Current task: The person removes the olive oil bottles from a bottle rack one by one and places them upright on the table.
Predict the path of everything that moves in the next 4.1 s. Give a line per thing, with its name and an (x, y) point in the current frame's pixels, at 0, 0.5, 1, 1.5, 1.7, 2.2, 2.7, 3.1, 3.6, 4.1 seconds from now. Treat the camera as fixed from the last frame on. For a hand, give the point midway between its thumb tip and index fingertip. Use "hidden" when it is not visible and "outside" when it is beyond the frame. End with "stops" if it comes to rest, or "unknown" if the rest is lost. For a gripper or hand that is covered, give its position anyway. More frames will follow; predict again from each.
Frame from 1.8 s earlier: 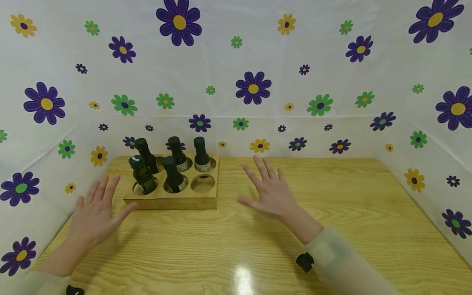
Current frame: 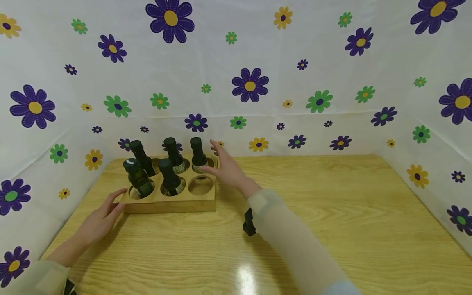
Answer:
dark green olive oil bottle: (198, 157) (199, 156) (199, 156) (200, 156) (200, 154) (198, 148) (208, 147) (225, 148) (239, 157) (244, 159)
right hand: (207, 153) (201, 156) (200, 156) (201, 156) (202, 153) (201, 146) (210, 146) (225, 147) (240, 154) (245, 155)

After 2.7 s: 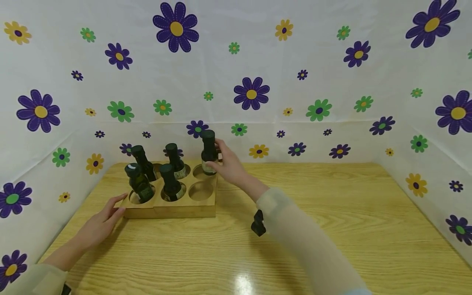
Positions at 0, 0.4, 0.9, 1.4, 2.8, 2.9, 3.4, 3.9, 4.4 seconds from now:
dark green olive oil bottle: (209, 152) (226, 154) (240, 163) (244, 165) stops
right hand: (211, 151) (226, 152) (240, 160) (246, 161) (253, 165) (249, 167) (220, 172) (190, 179) (178, 181)

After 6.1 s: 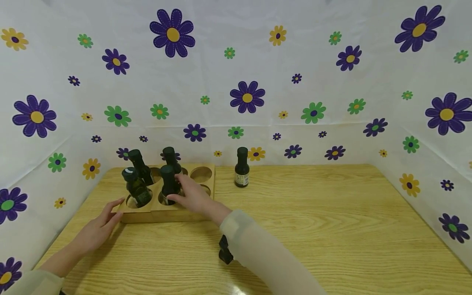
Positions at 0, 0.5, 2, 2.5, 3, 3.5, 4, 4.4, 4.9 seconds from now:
dark green olive oil bottle: (170, 184) (171, 178) (234, 186) (254, 183) (262, 172) (261, 167) stops
right hand: (174, 185) (174, 176) (235, 186) (253, 182) (261, 171) (262, 167) (261, 166) (260, 166) (266, 167)

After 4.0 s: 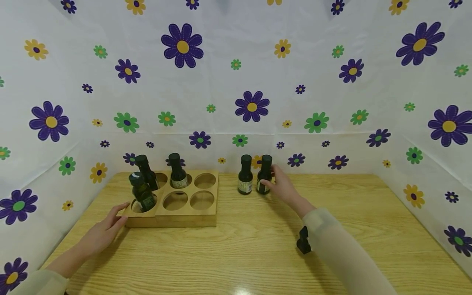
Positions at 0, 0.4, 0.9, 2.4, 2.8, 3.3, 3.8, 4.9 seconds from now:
right hand: (264, 173) (264, 173) (269, 174) (204, 172) (196, 171) (189, 171) (184, 171) (181, 174)

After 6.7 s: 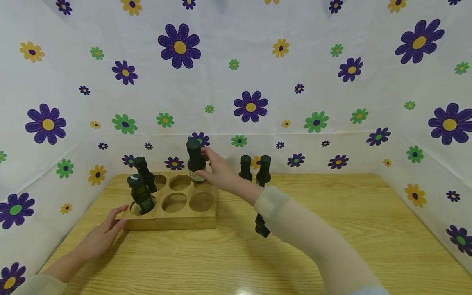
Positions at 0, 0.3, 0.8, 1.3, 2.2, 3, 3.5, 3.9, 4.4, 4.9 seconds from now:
dark green olive oil bottle: (195, 161) (206, 167) (231, 175) (257, 180) (283, 177) stops
right hand: (200, 161) (209, 166) (234, 176) (259, 179) (284, 176) (284, 175) (283, 174) (287, 175) (269, 183) (229, 185)

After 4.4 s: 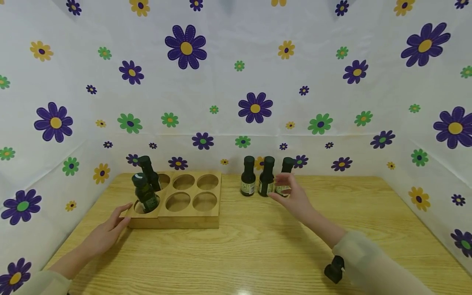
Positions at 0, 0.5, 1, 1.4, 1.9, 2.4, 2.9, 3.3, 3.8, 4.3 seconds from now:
right hand: (272, 184) (233, 185) (201, 188) (184, 189) (168, 191) (154, 191) (150, 190) (149, 191) (150, 194) (151, 187)

